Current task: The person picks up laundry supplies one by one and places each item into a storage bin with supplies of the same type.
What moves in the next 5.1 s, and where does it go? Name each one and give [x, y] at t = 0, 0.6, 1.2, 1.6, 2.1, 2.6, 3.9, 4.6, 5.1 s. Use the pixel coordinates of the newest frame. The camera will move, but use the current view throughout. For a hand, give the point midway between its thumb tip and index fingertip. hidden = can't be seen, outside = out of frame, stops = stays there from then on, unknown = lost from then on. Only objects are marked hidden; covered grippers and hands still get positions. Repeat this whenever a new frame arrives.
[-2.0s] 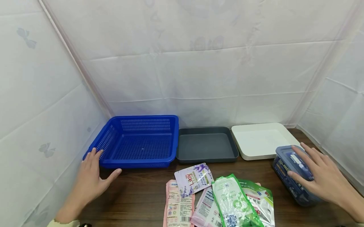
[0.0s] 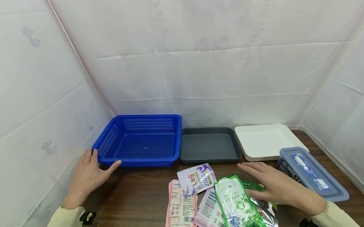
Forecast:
right hand: [237, 179] [228, 184] [225, 187] [225, 189] [224, 189] [224, 190] [230, 185] [235, 186] [235, 187]

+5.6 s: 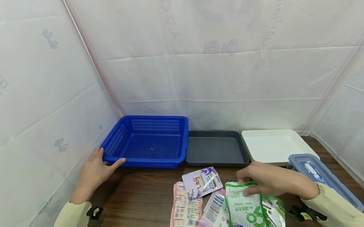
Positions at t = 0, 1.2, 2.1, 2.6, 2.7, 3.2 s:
green and white detergent pouch: [246, 206] [239, 200] [233, 186] [230, 179] [229, 177] [223, 171]
right hand: [240, 194] [235, 186] [229, 176] [227, 169] [227, 168] [222, 163]

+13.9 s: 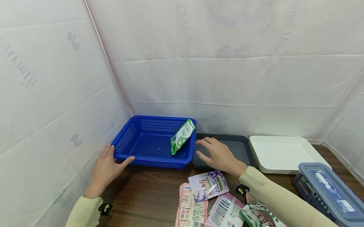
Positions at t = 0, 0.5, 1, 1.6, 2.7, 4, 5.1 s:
right hand: [192, 148] [190, 160] [193, 170] [195, 184] [199, 188] [201, 191] [201, 192]

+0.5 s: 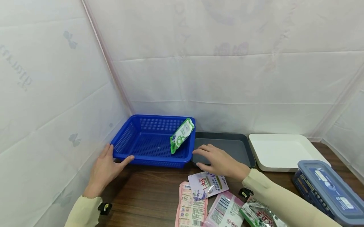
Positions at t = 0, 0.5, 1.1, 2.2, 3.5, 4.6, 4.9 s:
right hand: [190, 159] [192, 169] [194, 183] [199, 187] [201, 190] stops

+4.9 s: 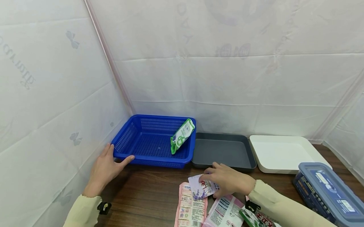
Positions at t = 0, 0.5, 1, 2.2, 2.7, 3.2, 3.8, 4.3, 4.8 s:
lavender Liby detergent pouch: [205, 186] [204, 186] [204, 184] [203, 178] [202, 177] [201, 177] [202, 177] [201, 173] [198, 168]
right hand: [201, 190] [201, 190] [201, 188] [201, 181] [202, 179] [202, 177] [202, 175] [202, 170] [199, 165]

